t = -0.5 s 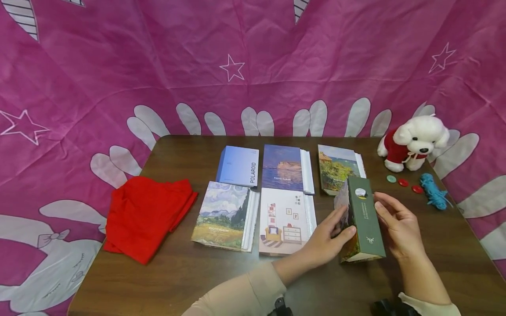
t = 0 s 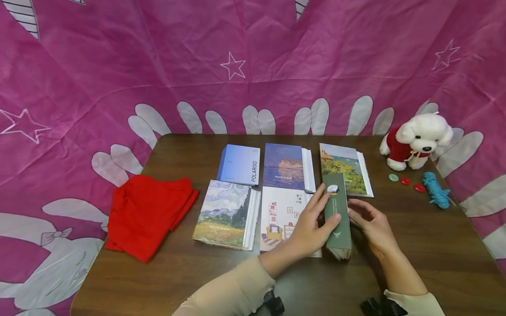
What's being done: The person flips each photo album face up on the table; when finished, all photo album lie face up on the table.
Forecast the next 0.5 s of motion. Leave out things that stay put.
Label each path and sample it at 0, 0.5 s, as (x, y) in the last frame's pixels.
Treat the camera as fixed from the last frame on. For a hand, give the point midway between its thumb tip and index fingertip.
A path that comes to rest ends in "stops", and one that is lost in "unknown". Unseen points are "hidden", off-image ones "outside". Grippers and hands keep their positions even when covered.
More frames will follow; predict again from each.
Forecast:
green-spined photo album with landscape painting cover: (337, 217) (345, 224)
right hand: (346, 205) (359, 210)

